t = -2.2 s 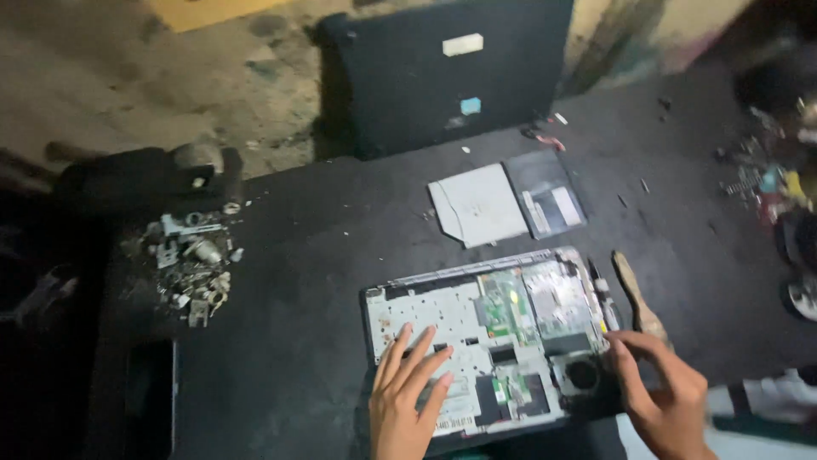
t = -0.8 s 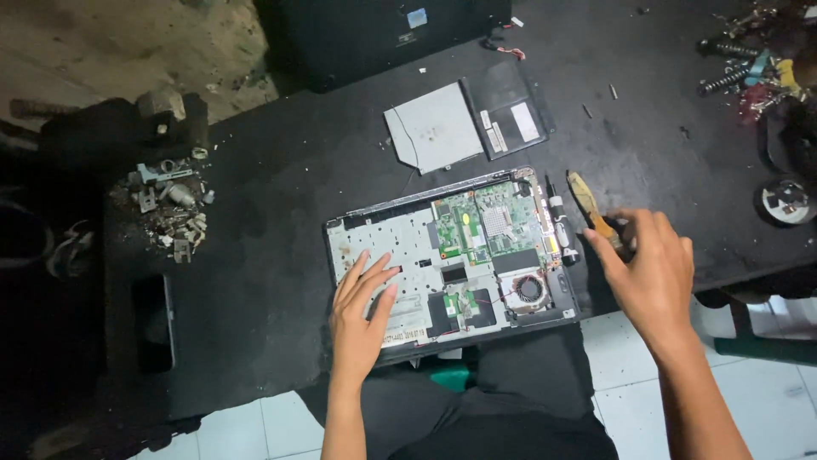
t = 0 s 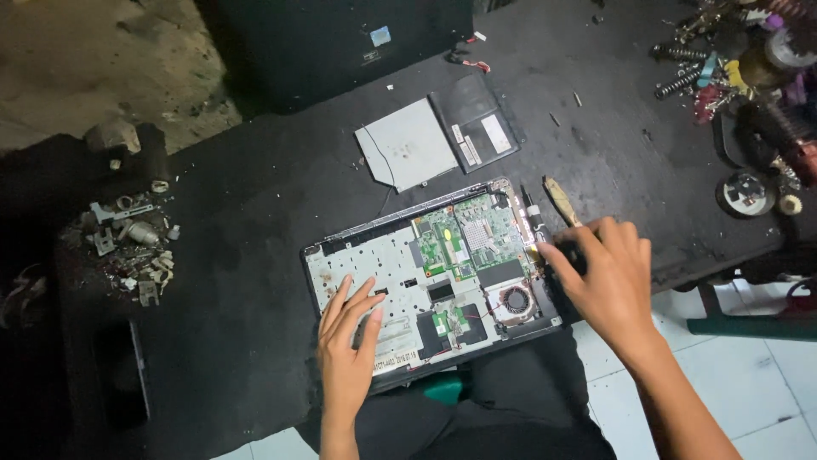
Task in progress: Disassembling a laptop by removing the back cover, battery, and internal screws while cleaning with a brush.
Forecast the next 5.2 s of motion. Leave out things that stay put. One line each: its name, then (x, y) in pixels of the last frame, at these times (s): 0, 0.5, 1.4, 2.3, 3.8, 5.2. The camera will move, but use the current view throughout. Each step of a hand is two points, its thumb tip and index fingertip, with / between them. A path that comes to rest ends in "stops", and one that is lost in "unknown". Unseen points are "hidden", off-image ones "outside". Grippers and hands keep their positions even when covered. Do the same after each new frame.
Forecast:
black and white screwdriver: (539, 231) (607, 237) (593, 257) (567, 264) (584, 264) (597, 303)
thin metal screwdriver bit: (523, 190) (556, 225) hidden hidden hidden (547, 307)
left hand: (379, 317)/(386, 302) (382, 319)/(388, 302) (500, 317)/(497, 290) (537, 300)/(525, 264) (542, 302)/(520, 260) (493, 296)/(495, 291)
right hand: (542, 253)/(562, 242) (606, 246)/(618, 229) (563, 279)/(550, 258) (536, 282)/(532, 266) (551, 281)/(545, 261) (572, 315)/(626, 297)

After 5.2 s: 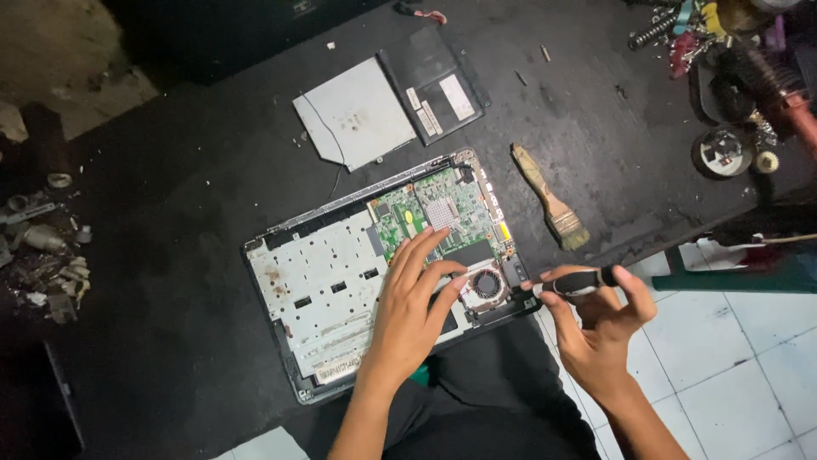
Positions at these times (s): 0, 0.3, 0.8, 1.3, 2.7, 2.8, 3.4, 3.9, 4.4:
black and white screwdriver: (574, 281) (570, 276) (539, 310) (542, 313) (552, 303) (555, 297) (553, 305) (555, 304) (547, 305)
right hand: (547, 296)/(607, 277) (545, 291)/(601, 262) (528, 324)/(558, 311) (516, 327)/(560, 322) (526, 319)/(579, 302) (530, 316)/(578, 298) (527, 317)/(580, 309) (528, 314)/(587, 313) (528, 316)/(572, 313)

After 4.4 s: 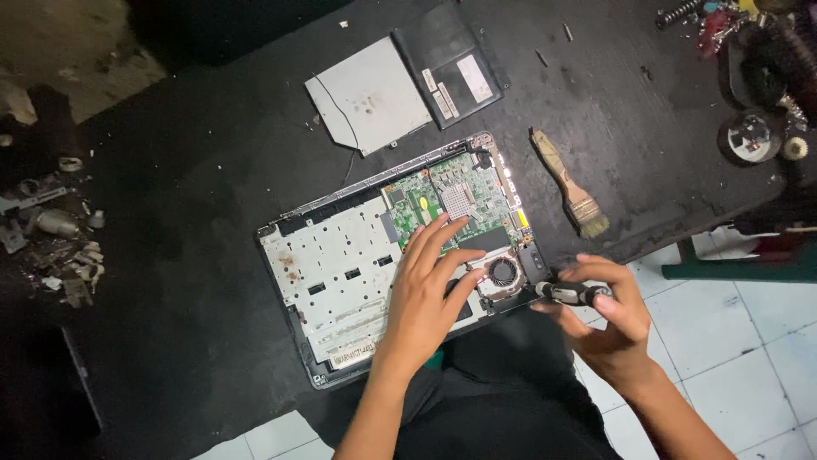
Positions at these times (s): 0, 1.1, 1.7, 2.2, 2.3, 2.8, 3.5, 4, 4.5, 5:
black and white screwdriver: (568, 293) (560, 306) (582, 292) (628, 258) (618, 258) (478, 299) (410, 286) (380, 292) (385, 299) (394, 290)
thin metal screwdriver bit: hidden hidden hidden (544, 284) (537, 292) hidden hidden (560, 37) (546, 44) (546, 44)
short dark screwdriver bit: (543, 59) (543, 59) (543, 59) (543, 59) (543, 59) (543, 59) (543, 59) (543, 59) (540, 55) (492, 160)
left hand: (481, 272)/(483, 257) (480, 271)/(481, 255) (477, 271)/(481, 256) (478, 270)/(483, 253) (474, 269)/(483, 257) (472, 302)/(454, 270) (415, 291)/(416, 280) (391, 296)/(375, 290) (366, 293)/(395, 311) (401, 303)/(382, 300)
right hand: (546, 303)/(597, 301) (542, 300)/(590, 308) (564, 299)/(620, 299) (598, 275)/(680, 235) (584, 291)/(670, 232) (515, 330)/(514, 292) (596, 239)/(585, 249) (575, 35)/(582, 34) (547, 60)/(565, 53) (536, 172)/(511, 156)

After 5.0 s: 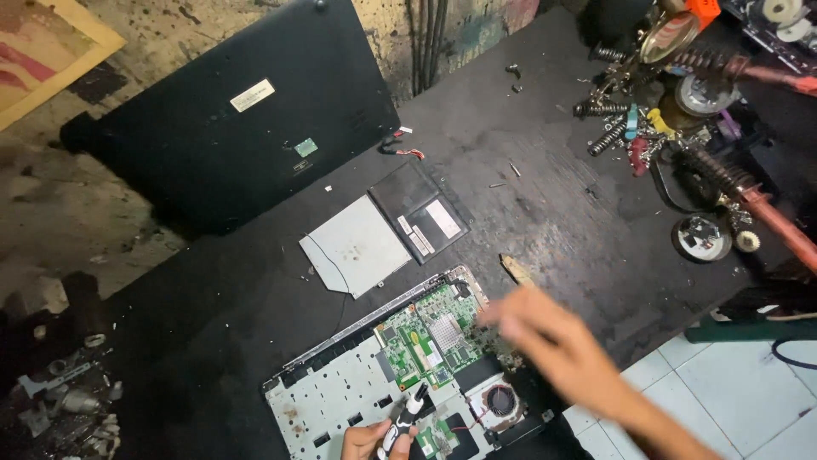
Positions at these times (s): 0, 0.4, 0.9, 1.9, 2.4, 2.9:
black and white screwdriver: (402, 420) (406, 436) (402, 444) outside (585, 421) (574, 416)
short dark screwdriver bit: (470, 295) (443, 399) (443, 412) hidden hidden hidden
left hand: (410, 436)/(392, 434) (409, 438)/(396, 430) (397, 439)/(397, 431) outside (478, 435)/(480, 400) (475, 435)/(480, 407)
right hand: (502, 324)/(479, 306) (456, 402)/(447, 394) (454, 411)/(444, 408) outside (560, 429)/(612, 421) (549, 428)/(596, 412)

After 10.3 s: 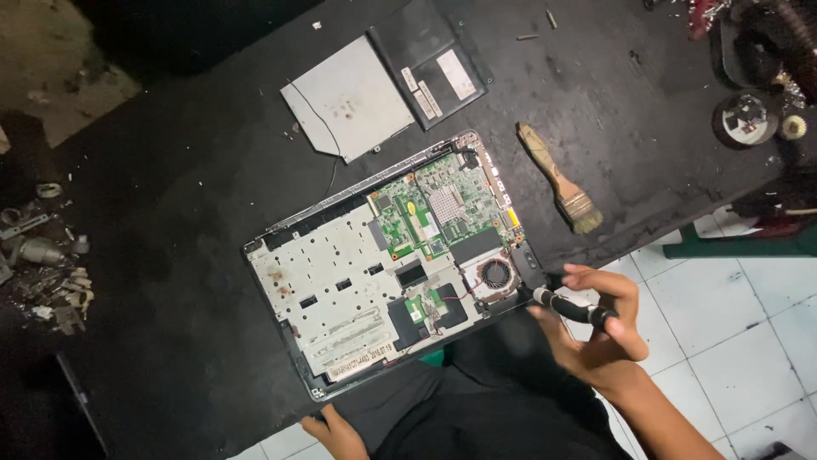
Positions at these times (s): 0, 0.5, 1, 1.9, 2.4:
black and white screwdriver: (569, 307) (573, 301) (630, 285) (637, 288) (605, 276)
left hand: (317, 399)/(295, 403) (299, 419)/(314, 416) (484, 402)/(490, 400) (508, 275)/(518, 290) (494, 268)/(504, 282)
right hand: (539, 306)/(608, 319) (541, 306)/(613, 317) (577, 302)/(689, 287) (604, 295)/(666, 265) (557, 272)/(561, 260)

